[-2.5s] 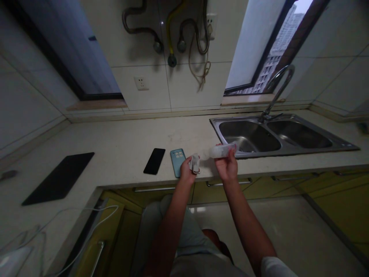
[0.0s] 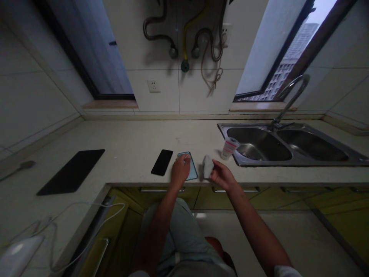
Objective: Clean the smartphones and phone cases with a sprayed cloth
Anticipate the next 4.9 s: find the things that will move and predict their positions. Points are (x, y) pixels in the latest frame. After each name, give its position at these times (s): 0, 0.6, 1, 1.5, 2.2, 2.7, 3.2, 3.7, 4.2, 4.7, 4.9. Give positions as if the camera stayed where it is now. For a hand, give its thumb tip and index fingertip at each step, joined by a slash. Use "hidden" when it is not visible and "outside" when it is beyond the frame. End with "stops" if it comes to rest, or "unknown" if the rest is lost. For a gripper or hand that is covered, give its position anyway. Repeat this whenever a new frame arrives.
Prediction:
small grey cleaning cloth: (208, 166) (209, 169) (207, 167) (210, 150) (195, 160) (191, 159) (192, 172) (198, 182) (195, 162) (197, 168) (197, 171)
light blue cartoon phone case: (189, 165) (193, 166) (190, 164) (194, 168) (194, 177) (195, 177) (189, 166) (191, 170) (193, 174) stops
left hand: (191, 158)/(190, 157) (188, 160)/(186, 160) (185, 155)/(194, 151) (187, 152)/(195, 154) (183, 154)/(193, 153) (186, 153)/(197, 154) (180, 155)/(189, 153) (182, 154)/(191, 155) stops
right hand: (212, 161)/(209, 162) (214, 163)/(211, 162) (212, 160)/(207, 158) (210, 151)/(208, 150) (192, 174)/(185, 165) (190, 165)/(187, 163) (190, 180)/(184, 178) (204, 189)/(197, 191) (197, 165)/(192, 165) (189, 161)/(185, 162) (187, 165)/(183, 166)

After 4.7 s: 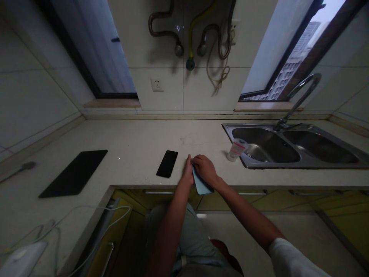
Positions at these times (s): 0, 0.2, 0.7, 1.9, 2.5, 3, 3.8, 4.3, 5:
small grey cleaning cloth: (204, 170) (205, 173) (207, 182) (212, 175) (221, 171) (229, 167) (213, 171) (204, 173) (203, 169)
light blue cartoon phone case: (201, 180) (200, 178) (200, 173) (203, 169) (209, 170) (201, 167) (204, 178) (200, 165) (202, 173)
right hand: (195, 162)/(191, 163) (193, 167)/(189, 168) (208, 194)/(203, 196) (218, 172)/(217, 172) (224, 171)/(223, 169) (239, 164)/(237, 164) (200, 164)/(193, 158) (203, 189)/(192, 184) (206, 164)/(199, 157)

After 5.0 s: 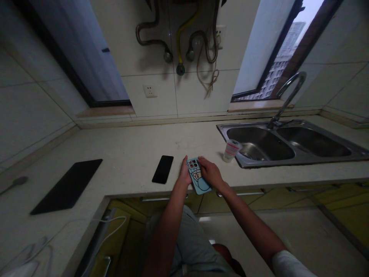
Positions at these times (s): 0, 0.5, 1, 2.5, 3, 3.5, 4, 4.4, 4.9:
small grey cleaning cloth: (198, 173) (198, 170) (201, 177) (196, 190) (214, 166) (196, 167) (197, 172) (198, 178) (207, 183)
light blue cartoon phone case: (198, 176) (193, 170) (193, 167) (194, 170) (196, 173) (193, 174) (194, 172) (194, 171) (196, 175)
left hand: (188, 157)/(197, 159) (184, 157)/(195, 157) (180, 158)/(190, 155) (176, 159)/(183, 156) (182, 157)/(189, 157) (185, 156)/(193, 158) unknown
right hand: (201, 167)/(194, 160) (199, 180)/(191, 174) (203, 194)/(191, 188) (199, 194)/(194, 189) (218, 176)/(214, 168) (194, 174)/(190, 164) (189, 172)/(181, 164) (206, 192)/(192, 185) (207, 190)/(205, 181)

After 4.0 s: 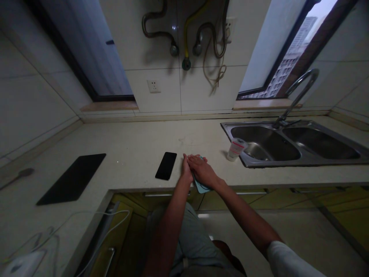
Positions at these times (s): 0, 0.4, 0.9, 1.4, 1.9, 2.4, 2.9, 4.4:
small grey cleaning cloth: (201, 170) (202, 175) (211, 181) (211, 174) (207, 180) (225, 179) (228, 173) (223, 156)
light blue cartoon phone case: (198, 170) (198, 168) (201, 173) (205, 164) (200, 171) (206, 170) (213, 169) (208, 164)
white smartphone with black screen: (166, 165) (166, 165) (166, 165) (166, 165) (166, 165) (166, 165) (166, 165) (192, 158)
right hand: (193, 169)/(185, 161) (209, 190)/(195, 182) (211, 188)/(208, 179) (213, 182)/(207, 174) (212, 190)/(204, 187) (232, 179)/(229, 173) (235, 172)/(231, 173) (218, 155)/(217, 154)

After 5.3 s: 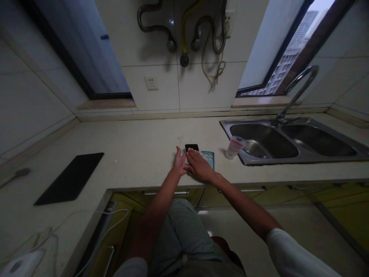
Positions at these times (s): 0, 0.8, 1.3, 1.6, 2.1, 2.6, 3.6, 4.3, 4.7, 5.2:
small grey cleaning cloth: (193, 152) (194, 159) (194, 163) (195, 164) (194, 164) (193, 164) hidden (185, 159) (183, 163) (182, 166)
white smartphone with black screen: (192, 155) (192, 161) (192, 156) (192, 159) (191, 163) (188, 157) (179, 157) (180, 160) stops
left hand: (177, 146)/(195, 148) (180, 147)/(197, 148) (175, 148)/(198, 151) (180, 148)/(197, 149) (184, 150)/(192, 147) (180, 149)/(193, 147) (176, 149)/(187, 147) (174, 149)/(185, 144) stops
right hand: (185, 168)/(185, 154) (184, 160)/(188, 145) (184, 187)/(181, 168) (191, 180)/(191, 162) (182, 159)/(183, 145) (189, 183)/(186, 168) (175, 170)/(179, 152) (188, 164)/(186, 158) (181, 172)/(183, 160) (176, 173)/(181, 158)

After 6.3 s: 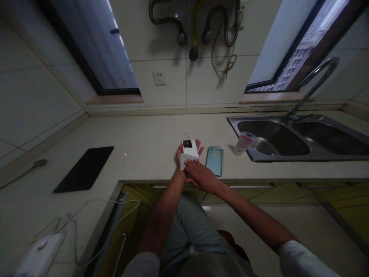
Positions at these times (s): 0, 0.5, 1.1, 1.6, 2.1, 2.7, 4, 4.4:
small grey cleaning cloth: (189, 161) (194, 161) (200, 149) (193, 153) (191, 146) (195, 156) (194, 151) (191, 146)
right hand: (186, 181)/(183, 168) (197, 169)/(193, 168) (202, 150)/(198, 148) (189, 165)/(191, 149) (182, 163)/(181, 148) (193, 170)/(194, 154) (189, 157)/(193, 144) (181, 162)/(181, 147)

